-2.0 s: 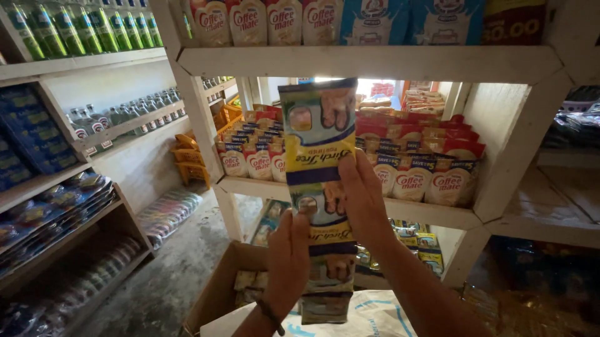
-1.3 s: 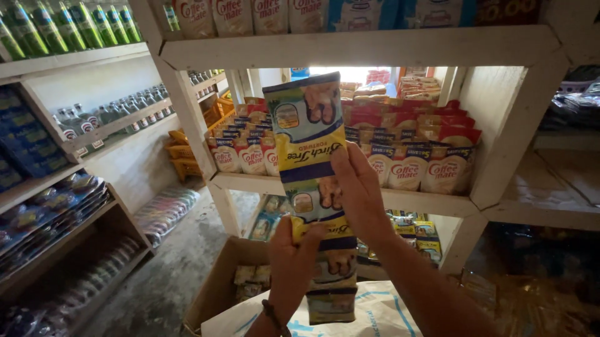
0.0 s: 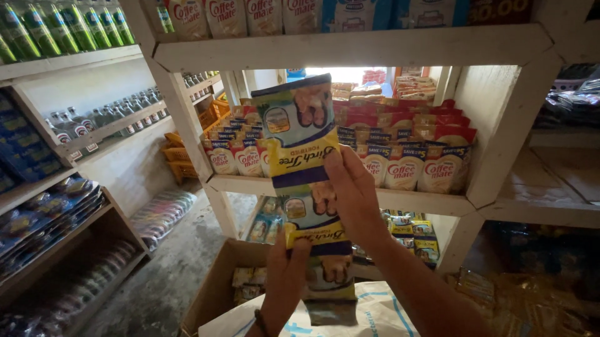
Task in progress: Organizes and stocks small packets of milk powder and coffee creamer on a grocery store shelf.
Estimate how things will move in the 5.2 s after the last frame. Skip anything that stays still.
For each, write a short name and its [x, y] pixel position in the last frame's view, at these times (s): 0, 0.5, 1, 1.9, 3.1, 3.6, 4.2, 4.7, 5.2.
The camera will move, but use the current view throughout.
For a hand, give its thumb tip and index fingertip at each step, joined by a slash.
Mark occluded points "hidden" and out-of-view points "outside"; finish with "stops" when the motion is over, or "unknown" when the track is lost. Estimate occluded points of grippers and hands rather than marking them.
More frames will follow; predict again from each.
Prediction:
yellow and blue Birch Tree milk sachet strip: [305, 187] [306, 187] [294, 192] [290, 214] [297, 218] [302, 197] [296, 204] [296, 208] [300, 205]
left hand: [305, 241]/[310, 231] [304, 243]/[308, 227] [305, 232]/[305, 216] [281, 192]/[276, 177] [286, 174]/[277, 156] [297, 215]/[298, 213] [274, 212]/[285, 211] [306, 261]/[298, 237] [322, 297]/[316, 276]
right hand: [332, 157]/[318, 166] [330, 148]/[320, 164] [316, 154]/[304, 164] [313, 211]/[302, 201] [329, 188]/[309, 185] [325, 168]/[315, 175] [318, 171]/[305, 173] [316, 171]/[302, 170] [318, 162]/[308, 168]

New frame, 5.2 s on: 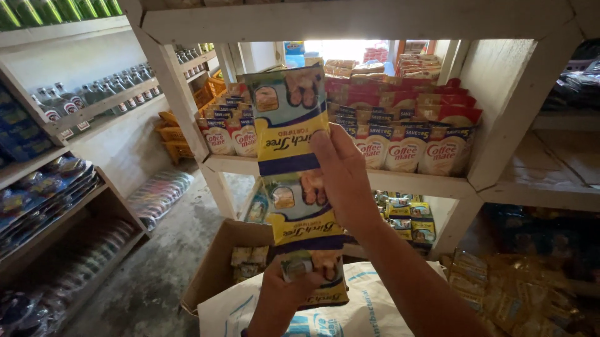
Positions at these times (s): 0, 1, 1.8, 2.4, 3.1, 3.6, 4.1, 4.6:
yellow and blue Birch Tree milk sachet strip: [298, 185] [295, 197] [284, 214] [266, 199] [242, 162] [239, 181] [256, 186] [274, 198]
left hand: [320, 277]/[314, 257] [302, 281]/[299, 256] [259, 214]/[270, 213] [203, 123]/[228, 125] [200, 91]/[210, 77] [200, 103]/[192, 100] [225, 141]/[244, 134] [249, 162]/[263, 145]
right hand: [317, 139]/[307, 145] [306, 149]/[296, 153] [295, 173]/[284, 180] [295, 192]/[284, 188] [283, 273]/[273, 256] [299, 277]/[283, 258] [311, 213]/[306, 195] [308, 155]/[316, 128]

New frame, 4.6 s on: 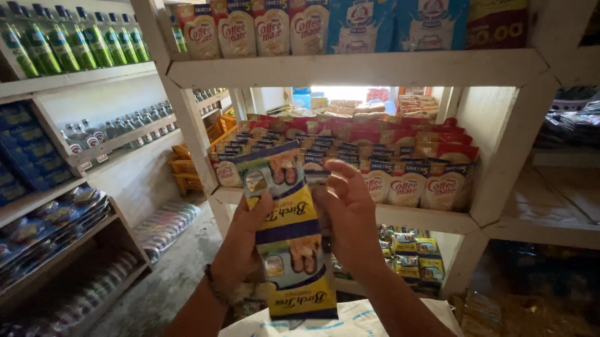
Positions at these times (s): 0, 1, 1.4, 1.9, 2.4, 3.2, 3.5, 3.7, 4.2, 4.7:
yellow and blue Birch Tree milk sachet strip: [289, 232] [296, 238] [286, 236] [297, 219] [290, 226] [258, 227] [249, 224] [265, 254] [299, 250] [308, 271]
left hand: [267, 198]/[279, 183] [304, 233]/[295, 206] [289, 209]/[275, 181] [292, 247]/[298, 235] [295, 238]/[286, 221] [241, 207]/[250, 206] [224, 209]/[239, 209] [233, 226]/[260, 221] [279, 228]/[290, 224] [298, 246]/[289, 231]
right hand: [321, 193]/[327, 168] [318, 175]/[323, 174] [300, 219]/[314, 184] [308, 211]/[320, 181] [300, 218]/[312, 190] [337, 246]/[329, 273] [328, 310]/outside [304, 329]/[306, 290] [306, 234]/[302, 233] [351, 206]/[301, 218]

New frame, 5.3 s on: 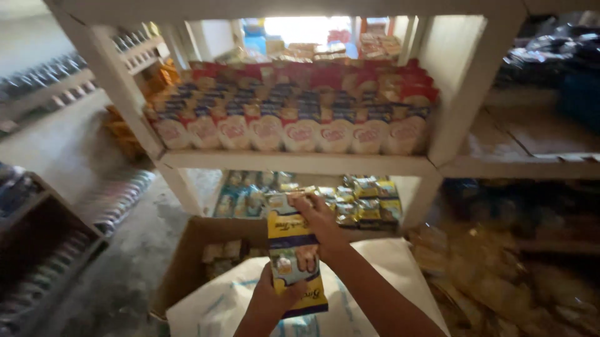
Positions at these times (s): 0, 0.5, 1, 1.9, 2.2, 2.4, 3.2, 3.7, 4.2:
yellow and blue Birch Tree milk sachet strip: [293, 251] [314, 296] [308, 292] [303, 172] [283, 179] [294, 185] [297, 192] [311, 197] [306, 273]
left hand: [301, 284]/[290, 265] [324, 331]/[310, 311] [319, 330]/[307, 312] [245, 181]/[250, 176] [255, 139]/[248, 140] [279, 142]/[268, 129] [272, 127]/[280, 124] [305, 233]/[294, 204] [303, 276]/[301, 281]
right hand: [301, 201]/[297, 198] [314, 243]/[309, 247] [305, 262]/[311, 238] [368, 187]/[372, 172] [346, 232]/[336, 203] [375, 199]/[351, 153] [303, 212]/[313, 164] [327, 183]/[323, 177] [314, 248]/[307, 261]

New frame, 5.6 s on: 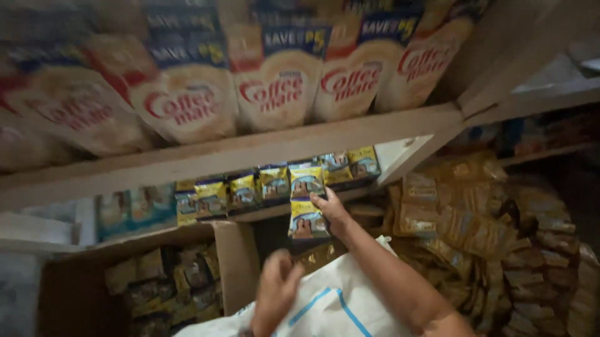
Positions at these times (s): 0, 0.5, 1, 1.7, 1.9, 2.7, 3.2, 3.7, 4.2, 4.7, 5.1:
yellow and blue Birch Tree milk sachet strip: [307, 201] [298, 196] [294, 169] [286, 173] [290, 170] [288, 168] [288, 173] [309, 184] stops
left hand: [301, 271]/[290, 257] [292, 206]/[289, 204] [279, 157]/[271, 158] [293, 189]/[283, 177] [295, 194]/[284, 180] [298, 209]/[288, 187] [296, 215]/[292, 199] [265, 246]/[259, 248] outside outside outside
right hand: [312, 196]/[311, 190] [295, 189]/[299, 184] [299, 169]/[299, 158] [294, 176]/[298, 157] [300, 181]/[304, 158] [279, 171]/[275, 153] [272, 169]/[278, 164] [281, 194]/[283, 181] outside outside outside

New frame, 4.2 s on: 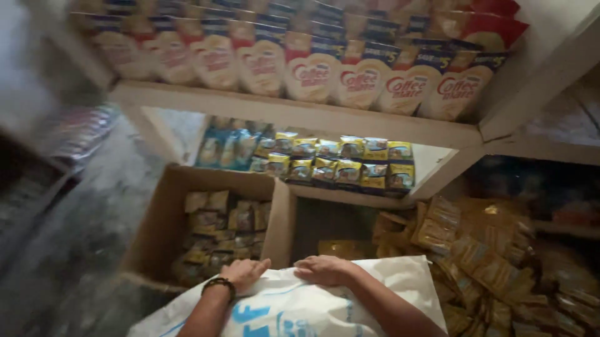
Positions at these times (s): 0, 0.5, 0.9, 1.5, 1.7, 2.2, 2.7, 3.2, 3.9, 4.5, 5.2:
yellow and blue Birch Tree milk sachet strip: hidden [203, 250] [203, 250] [203, 250] [203, 250] [203, 250] [200, 253] [199, 249] [186, 223] [195, 119] [224, 123]
left hand: [268, 263]/[262, 267] [268, 276]/[261, 280] [271, 281]/[266, 279] [204, 272]/[200, 273] [196, 259]/[190, 258] [196, 249]/[183, 257] [194, 251]/[189, 256] [195, 244]/[177, 256] [167, 213]/[169, 223] [104, 89]/[116, 83] [81, 70]/[114, 60]
right hand: [299, 268]/[301, 271] [301, 280]/[300, 278] [273, 292]/[271, 279] [273, 315]/[264, 303] [288, 310]/[277, 303] [291, 307]/[280, 302] [292, 313]/[281, 310] [292, 313]/[283, 309] [269, 295]/[256, 296] [278, 278]/[276, 277] unknown

